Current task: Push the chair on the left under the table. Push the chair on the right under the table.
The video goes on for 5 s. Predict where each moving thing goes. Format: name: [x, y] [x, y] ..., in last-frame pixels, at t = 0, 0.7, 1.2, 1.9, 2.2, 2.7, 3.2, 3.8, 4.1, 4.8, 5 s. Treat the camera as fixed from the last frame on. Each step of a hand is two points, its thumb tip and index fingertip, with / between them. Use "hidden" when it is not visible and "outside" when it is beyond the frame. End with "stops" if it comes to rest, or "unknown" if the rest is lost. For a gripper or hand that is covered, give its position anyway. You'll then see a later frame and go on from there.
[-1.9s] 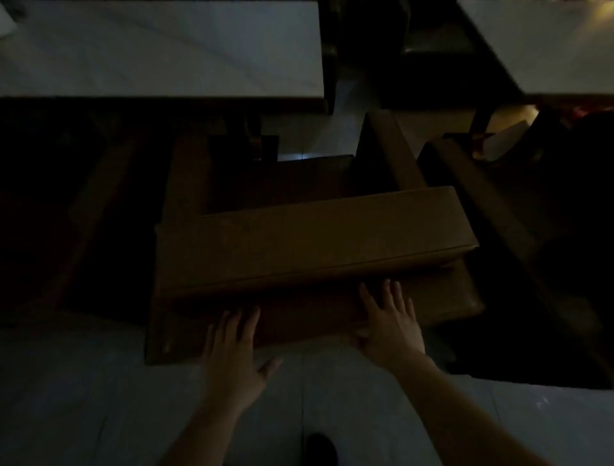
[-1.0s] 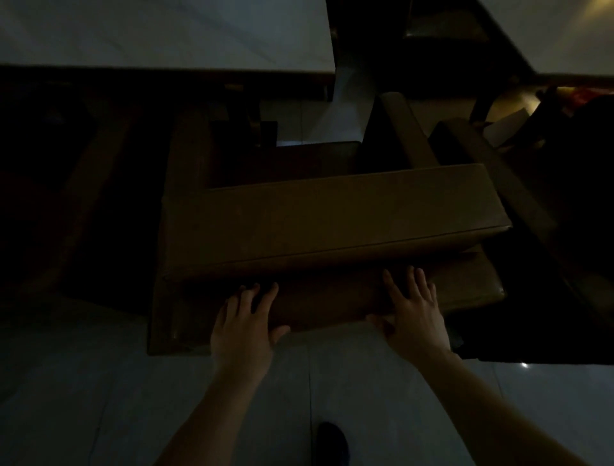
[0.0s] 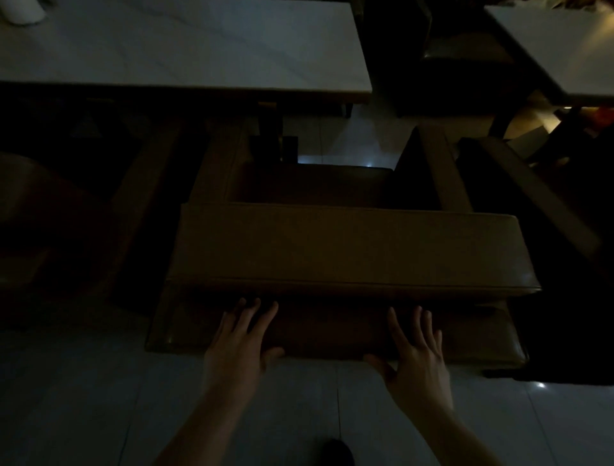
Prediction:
brown leather armchair: [347, 248] [361, 198] [384, 188] [339, 194] stops
brown leather armchair: [566, 235] [566, 235] [566, 235] [566, 235] [566, 235] [566, 235] [566, 235] outside outside outside outside
left hand: [281, 352]/[273, 308] [307, 285]/[295, 249] [348, 270]/[332, 235] [402, 353]/[356, 286] outside/[610, 323] outside outside outside outside outside outside
right hand: [368, 351]/[396, 307] [381, 287]/[400, 249] [417, 265]/[433, 224] [512, 369]/[534, 301] outside outside outside outside outside outside outside

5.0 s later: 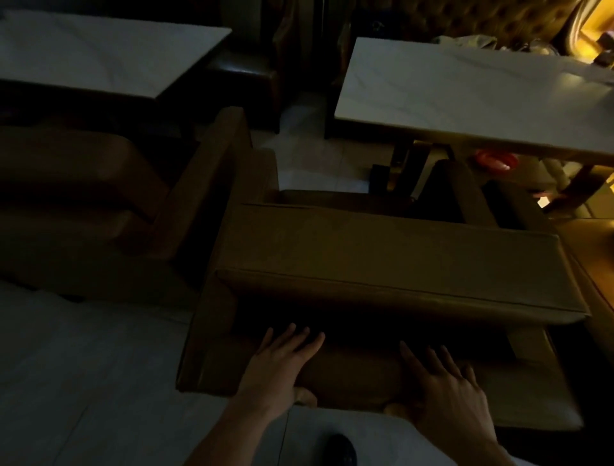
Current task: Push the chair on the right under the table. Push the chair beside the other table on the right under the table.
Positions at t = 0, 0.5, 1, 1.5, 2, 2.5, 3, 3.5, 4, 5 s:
brown leather armchair: [393, 261] [402, 213] [390, 207] [291, 217] stops
brown leather armchair: [587, 259] [587, 259] [587, 259] [587, 259] [587, 259] [587, 259] outside outside outside outside
left hand: [318, 396]/[324, 327] [332, 317]/[336, 264] [341, 331]/[335, 278] [516, 357]/[489, 278] outside outside outside outside outside outside
right hand: [383, 402]/[405, 334] [390, 316]/[410, 272] [402, 338]/[418, 293] outside outside outside outside outside outside outside

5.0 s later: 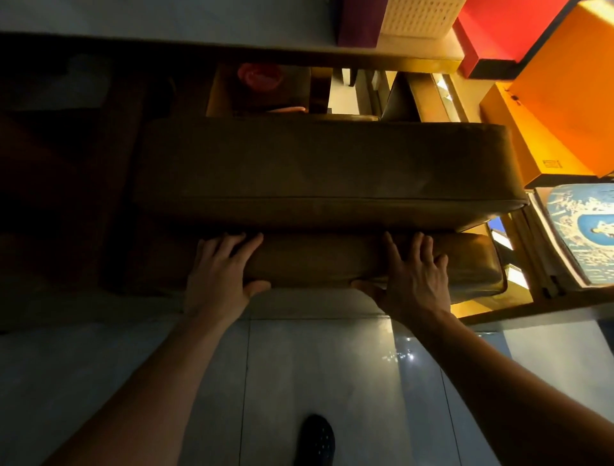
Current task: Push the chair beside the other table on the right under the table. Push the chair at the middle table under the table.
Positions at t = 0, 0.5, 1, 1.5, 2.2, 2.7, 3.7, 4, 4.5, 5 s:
brown leather armchair: [53, 183] [53, 183] [53, 183] [53, 183] [53, 183] [53, 183] outside outside outside [17, 149]
brown leather armchair: [331, 168] [330, 186] [328, 182] [325, 195] [360, 196] stops
left hand: [271, 281]/[257, 233] [271, 308]/[257, 257] [271, 300]/[258, 250] [282, 302]/[259, 246] [83, 380]/[87, 278] outside outside outside outside outside
right hand: [354, 281]/[389, 231] [358, 303]/[394, 250] [357, 297]/[394, 245] [365, 298]/[396, 243] [246, 353]/[287, 284] outside outside outside outside outside

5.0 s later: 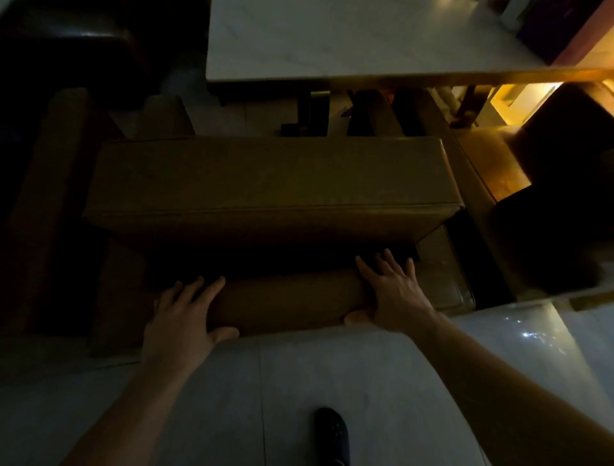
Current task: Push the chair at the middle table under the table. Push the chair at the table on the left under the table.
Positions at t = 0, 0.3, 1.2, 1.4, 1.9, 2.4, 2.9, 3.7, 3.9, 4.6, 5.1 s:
brown leather armchair: [43, 197] [43, 197] [43, 197] [43, 197] [43, 197] [43, 197] [43, 197] outside outside outside outside
brown leather armchair: [273, 181] [271, 179] [279, 193] [276, 198] [310, 204] stops
left hand: [240, 325]/[221, 272] [241, 329]/[219, 276] [242, 332]/[220, 279] [242, 333]/[219, 278] [190, 339]/[166, 280] outside outside outside outside outside outside
right hand: [344, 315]/[359, 251] [343, 318]/[358, 255] [344, 322]/[359, 258] [345, 323]/[359, 258] [318, 315]/[333, 264] outside/[5, 302] outside outside outside outside outside

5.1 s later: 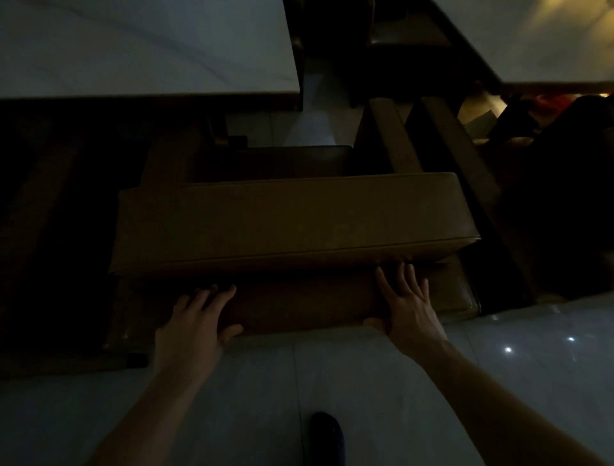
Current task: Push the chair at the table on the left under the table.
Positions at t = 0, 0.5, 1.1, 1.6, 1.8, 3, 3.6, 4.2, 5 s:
brown leather armchair: [296, 221] [295, 216] [318, 213] [335, 221] [341, 218] [304, 218] [303, 216] [300, 220] [285, 219]
left hand: [241, 321]/[231, 285] [240, 324]/[230, 288] [241, 326]/[224, 283] [222, 330]/[194, 286] [209, 333]/[186, 293] [149, 343]/[126, 300] [156, 341]/[130, 299] [157, 339]/[133, 296] [120, 426]/[119, 348]
right hand: [362, 315]/[382, 264] [362, 317]/[382, 266] [361, 317]/[382, 264] [333, 315]/[354, 269] [319, 322]/[349, 272] [269, 332]/[299, 279] [272, 326]/[303, 275] [271, 328]/[303, 275] [396, 448]/[407, 354]

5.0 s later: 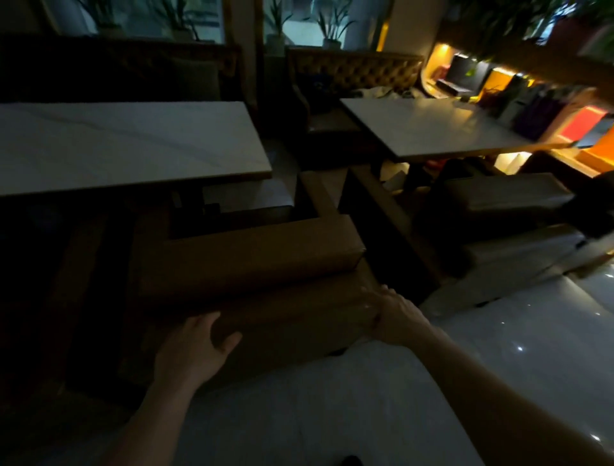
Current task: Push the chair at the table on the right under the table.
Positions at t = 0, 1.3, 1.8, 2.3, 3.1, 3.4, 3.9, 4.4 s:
brown leather armchair: [489, 211] [489, 211] [489, 211] [492, 202] [498, 212] [495, 220] [478, 204] [477, 203]
left hand: [240, 328]/[218, 310] [572, 263]/[536, 238] [547, 241]/[518, 220] [518, 253]/[493, 229] [513, 267]/[490, 244] [513, 280]/[491, 254] [488, 263]/[468, 239] [485, 261]/[466, 238]
right hand: [363, 325]/[361, 288] [612, 274]/[608, 249] [582, 247]/[578, 230] [542, 251]/[531, 221] [541, 266]/[523, 242] [543, 276]/[527, 246] [519, 259]/[507, 231] [517, 257]/[507, 228]

